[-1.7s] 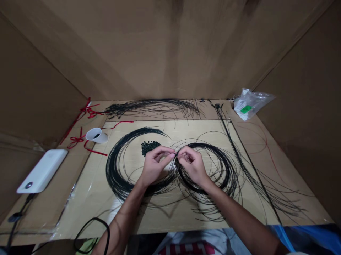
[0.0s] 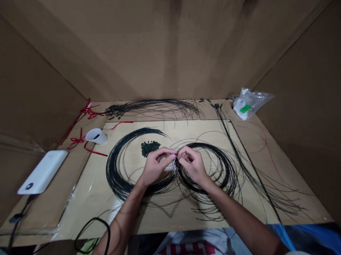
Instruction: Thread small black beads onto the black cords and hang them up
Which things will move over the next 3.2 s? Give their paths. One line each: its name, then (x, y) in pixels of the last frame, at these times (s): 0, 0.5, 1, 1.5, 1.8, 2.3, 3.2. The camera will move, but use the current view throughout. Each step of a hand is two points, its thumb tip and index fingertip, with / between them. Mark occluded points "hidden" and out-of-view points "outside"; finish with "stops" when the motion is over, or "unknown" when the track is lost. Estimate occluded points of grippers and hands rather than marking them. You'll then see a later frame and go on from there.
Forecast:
thin black cord: (178, 154) (177, 154) (172, 149) (174, 150) (174, 153) (175, 153) (173, 155)
left hand: (176, 157)/(176, 154) (175, 157)/(175, 155) (166, 148)/(164, 148) (169, 151)/(167, 152) (173, 155)/(171, 154) stops
right hand: (179, 158)/(181, 161) (177, 156)/(179, 161) (181, 149)/(176, 155) (178, 151)/(175, 156) (176, 154)/(175, 158) (175, 154)/(175, 157) (174, 156)/(174, 156)

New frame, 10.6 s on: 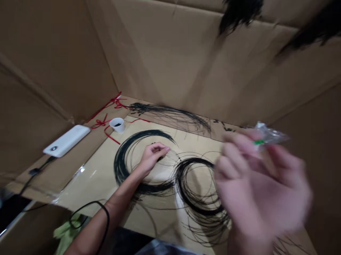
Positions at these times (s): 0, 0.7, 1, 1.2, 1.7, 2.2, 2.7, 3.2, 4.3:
left hand: (172, 150)/(169, 151) (173, 150)/(170, 151) (173, 150)/(170, 151) (175, 151)/(171, 152) (175, 149)/(170, 150) (170, 146)/(167, 146) (171, 151)/(170, 153) (166, 154)/(166, 156) (166, 152)/(169, 151)

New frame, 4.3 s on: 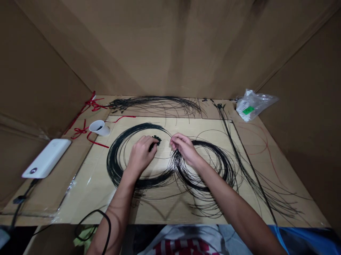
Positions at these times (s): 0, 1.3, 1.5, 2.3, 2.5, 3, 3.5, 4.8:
small black bead: (157, 145) (161, 137) (161, 137) (162, 138) (162, 138) (162, 137) (161, 138) (163, 141)
left hand: (156, 145)/(160, 143) (161, 140)/(160, 136) (161, 141)/(160, 136) (162, 141)/(161, 137) (162, 141)/(161, 137) (162, 140)/(160, 136) (162, 141)/(160, 137) (164, 143)/(162, 141)
right hand: (172, 139)/(172, 141) (171, 145)/(173, 147) (171, 145)/(173, 147) (172, 144)/(174, 147) (171, 144)/(174, 147) (171, 144)/(174, 147) (171, 145)/(173, 148) (172, 148)/(174, 150)

